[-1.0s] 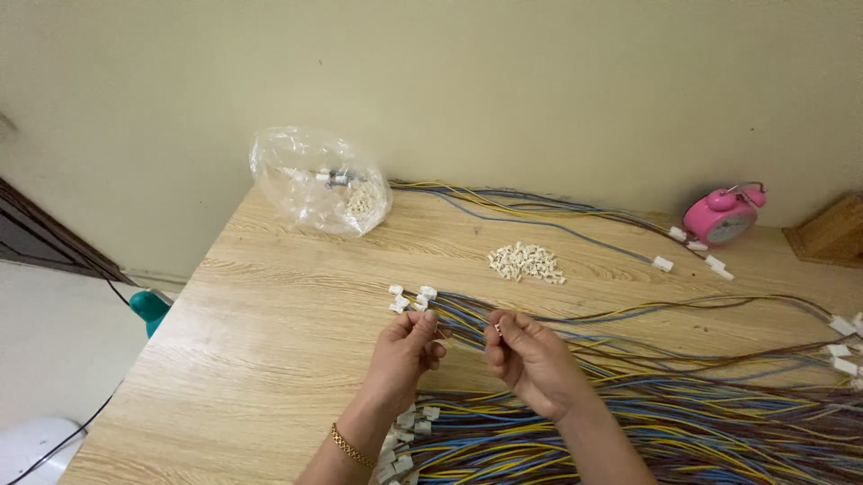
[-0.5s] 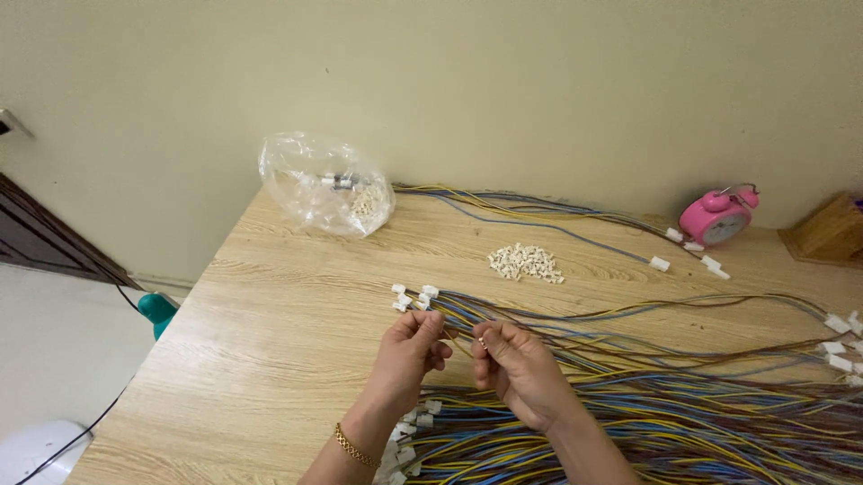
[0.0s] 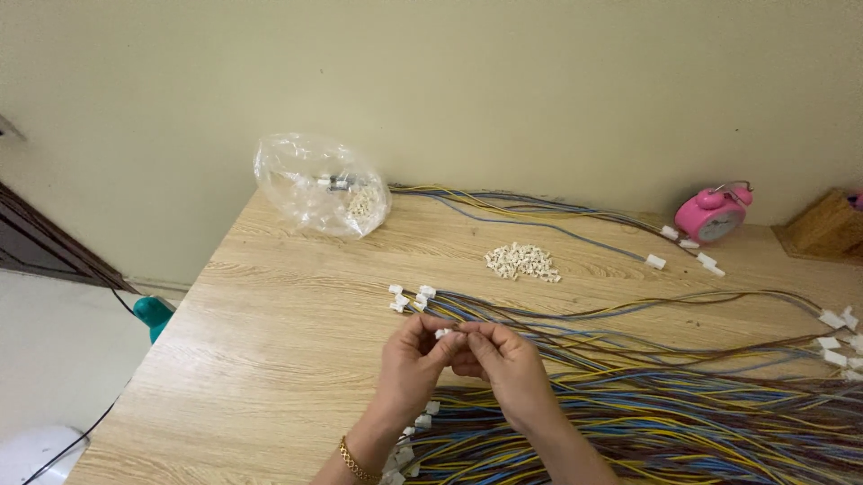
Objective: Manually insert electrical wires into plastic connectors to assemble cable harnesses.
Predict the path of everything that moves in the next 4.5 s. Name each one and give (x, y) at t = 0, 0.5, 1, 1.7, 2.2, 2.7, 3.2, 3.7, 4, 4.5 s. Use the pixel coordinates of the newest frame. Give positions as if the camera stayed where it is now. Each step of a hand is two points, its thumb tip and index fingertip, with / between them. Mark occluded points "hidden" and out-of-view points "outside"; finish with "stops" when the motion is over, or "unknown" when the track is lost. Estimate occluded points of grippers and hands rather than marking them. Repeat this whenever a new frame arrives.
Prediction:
small white plastic insert: (444, 333) (458, 349) (458, 338) hidden hidden hidden hidden hidden hidden hidden
small white plastic insert: hidden hidden hidden hidden hidden hidden hidden hidden (518, 280) (523, 318)
left hand: (457, 335)/(452, 329) (440, 321)/(447, 321) (443, 327)/(454, 325) (446, 328)/(451, 339) (449, 331)/(453, 339) (441, 327)/(448, 333) (436, 317)/(442, 325) (426, 326)/(431, 332) (426, 326)/(431, 333) (433, 326)/(438, 336)
right hand: (474, 334)/(461, 331) (463, 351)/(454, 342) (467, 345)/(460, 340) (466, 340)/(456, 331) (464, 339)/(458, 334) (463, 333)/(455, 335) (486, 334)/(474, 326) (513, 284)/(524, 276) (519, 284)/(521, 282) (530, 322)/(519, 309)

